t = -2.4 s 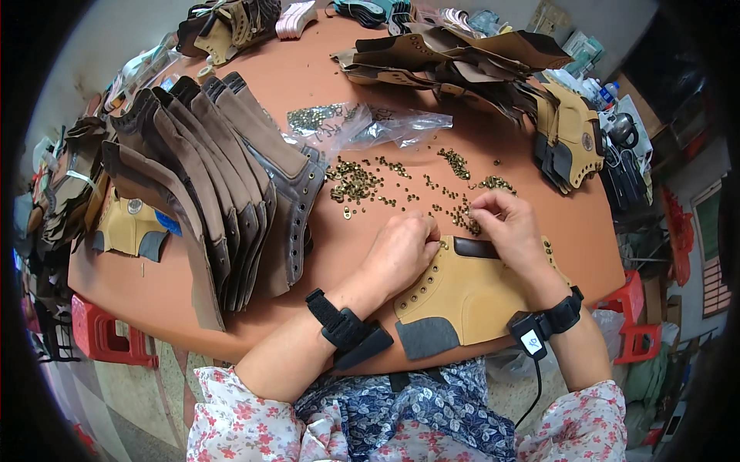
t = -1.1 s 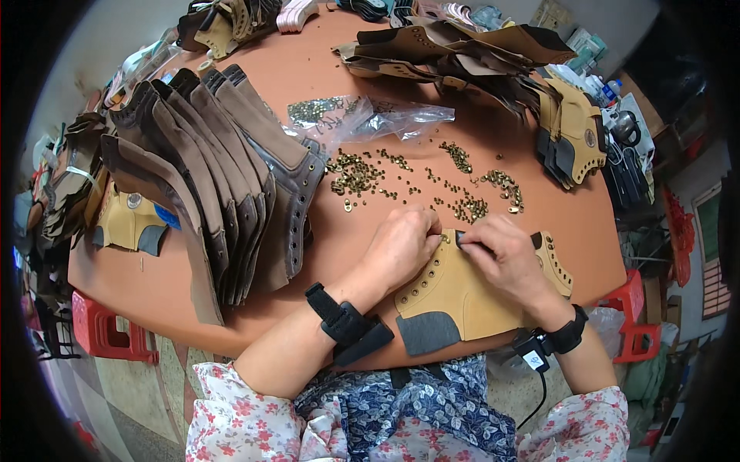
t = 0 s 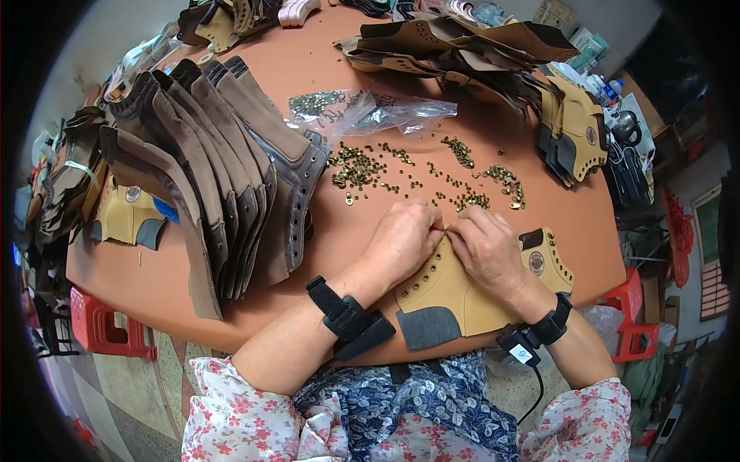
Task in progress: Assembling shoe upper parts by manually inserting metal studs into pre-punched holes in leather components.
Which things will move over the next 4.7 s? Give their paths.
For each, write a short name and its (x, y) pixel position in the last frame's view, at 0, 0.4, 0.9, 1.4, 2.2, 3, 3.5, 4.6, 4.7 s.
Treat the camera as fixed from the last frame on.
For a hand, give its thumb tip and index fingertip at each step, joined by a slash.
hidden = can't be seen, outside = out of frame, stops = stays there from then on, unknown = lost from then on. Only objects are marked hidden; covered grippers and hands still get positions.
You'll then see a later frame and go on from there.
brass lace hook: (349, 199) (349, 199) (349, 199) (349, 199) hidden hidden hidden (410, 245) (410, 245)
left hand: (434, 232)/(433, 231) (436, 232)/(436, 229) (435, 230)/(435, 227) (436, 231)/(434, 225) (357, 202)/(355, 186) (368, 219)/(364, 210) (369, 213)/(367, 208) (406, 248)/(409, 241) (408, 246)/(410, 240)
right hand: (453, 234)/(459, 232) (452, 237)/(451, 229) (458, 240)/(452, 230) (453, 245)/(449, 231) stops

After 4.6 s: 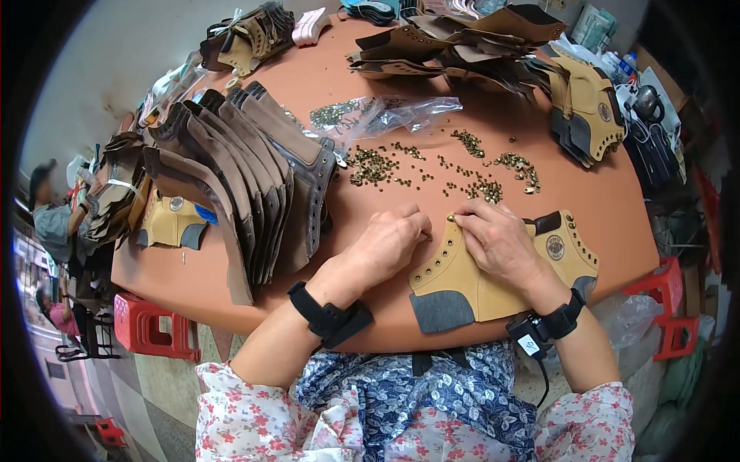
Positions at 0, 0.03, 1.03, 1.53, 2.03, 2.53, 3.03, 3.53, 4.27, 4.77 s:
brass lace hook: (427, 236) (427, 235) (454, 226) stops
small brass stud: hidden hidden hidden hidden (398, 213) (405, 212) (422, 202) (460, 226) (458, 229) (457, 231)
left hand: (423, 238)/(425, 232) (424, 236)/(426, 230) (445, 229)/(446, 226) (444, 234)/(449, 225) (453, 294)/(449, 235) (461, 293)/(449, 246) (461, 292)/(451, 239) stops
right hand: (465, 233)/(461, 223) (465, 233)/(461, 223) (469, 231)/(464, 222) (471, 242)/(464, 235) (471, 235)/(465, 228) (414, 210)/(413, 205) (426, 205)/(427, 200) (468, 225)/(467, 220) (466, 230)/(467, 229) (466, 233)/(467, 231)

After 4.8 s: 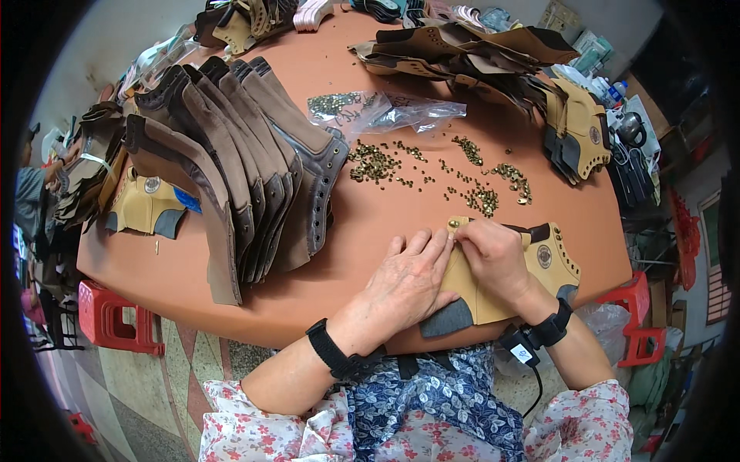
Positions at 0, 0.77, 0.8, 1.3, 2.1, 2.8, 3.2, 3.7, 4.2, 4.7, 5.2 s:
right hand: (463, 238)/(464, 236) (466, 241)/(464, 236) (465, 242)/(463, 238) (469, 241)/(467, 231) (477, 245)/(467, 224) (457, 238)/(461, 230) (459, 235)/(460, 231) (462, 235)/(464, 233) (460, 234)/(463, 230) (458, 235)/(461, 229) (467, 234)/(471, 231)

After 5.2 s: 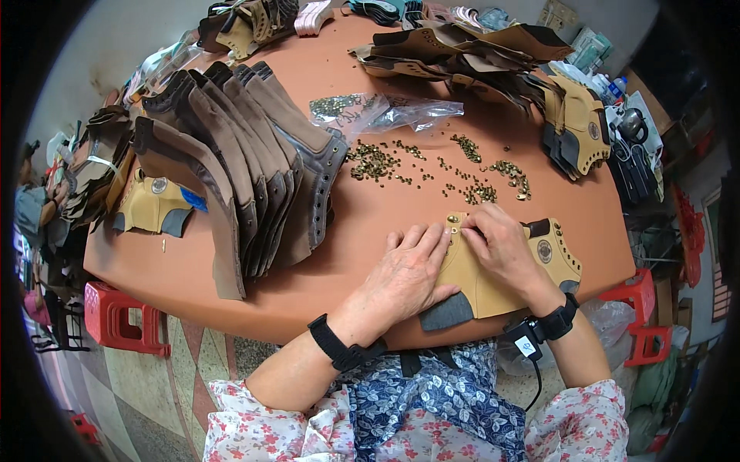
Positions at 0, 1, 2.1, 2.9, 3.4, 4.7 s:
tan leather shoe upper with grey patches: (491, 271) (491, 271) (502, 270) (500, 271) (522, 265) (572, 113)
small brass stud: (452, 218) (452, 218) (452, 218) (447, 217) (499, 193) hidden
brass lace hook: (453, 230) hidden (448, 229) (438, 228) (484, 202) hidden
small brass stud: (456, 230) hidden (450, 229) (440, 228) hidden hidden
left hand: (452, 291)/(445, 232) (452, 290)/(445, 231) (453, 289)/(443, 224) (419, 298)/(413, 242) (409, 298)/(405, 248) (420, 306)/(413, 261)
right hand: (466, 230)/(470, 227) (460, 235)/(463, 233) (564, 231)/(562, 226) (510, 240)/(503, 218) (545, 246)/(542, 222) (581, 110)/(591, 95)

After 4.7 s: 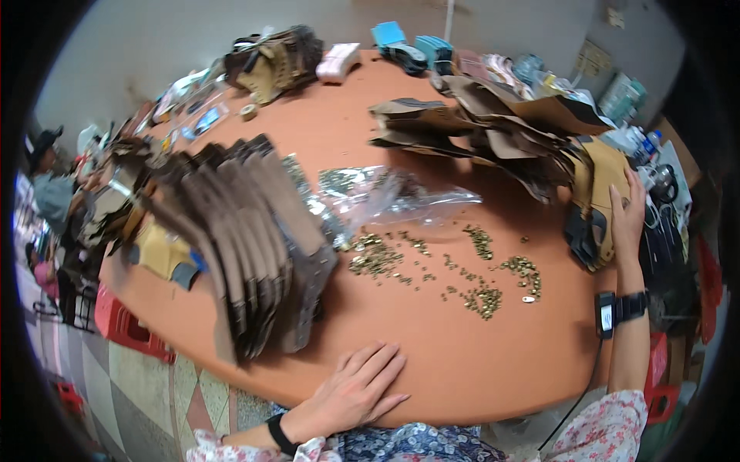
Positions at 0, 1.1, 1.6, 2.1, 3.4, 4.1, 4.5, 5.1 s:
tan leather shoe upper with grey patches: (604, 191) (616, 213) stops
tan leather shoe upper with grey patches: (164, 252) (181, 284) (339, 456) (445, 429) (422, 376) (424, 372) stops
brass lace hook: (528, 299) (528, 299) (528, 299) (528, 299) (528, 299) (528, 299) (526, 298) (519, 316)
left hand: (403, 396)/(403, 357) (113, 308)/(126, 299) outside outside/(413, 400) (351, 345)/(355, 310) (451, 413)/(476, 357) (452, 414)/(481, 357) (458, 412)/(485, 349)
right hand: (614, 187)/(626, 168) (467, 374)/(467, 357) outside/(396, 461) (482, 427)/(498, 400) (490, 399)/(484, 382) (530, 349)/(532, 337) (530, 301)/(531, 295) (521, 318)/(525, 312)

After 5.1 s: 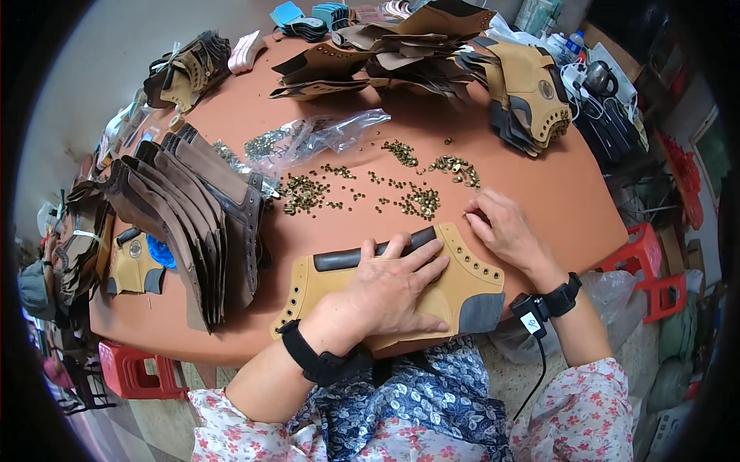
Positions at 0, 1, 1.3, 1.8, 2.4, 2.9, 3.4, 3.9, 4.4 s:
brass lace hook: (466, 214) (452, 231) (445, 232) (444, 230) (443, 232) (447, 232) (441, 235) (444, 232) (446, 229)
left hand: (439, 328)/(443, 256) (435, 322)/(440, 251) (435, 322)/(439, 251) (435, 320)/(438, 251) (433, 321)/(436, 251) (436, 312)/(437, 240) stops
right hand: (471, 217)/(474, 210) (462, 234)/(463, 230) (456, 242)/(459, 237) (454, 232)/(450, 224) (457, 232)/(456, 225) (458, 233)/(457, 226) (450, 239)/(450, 231) (454, 232)/(457, 228) (457, 230)/(452, 225)

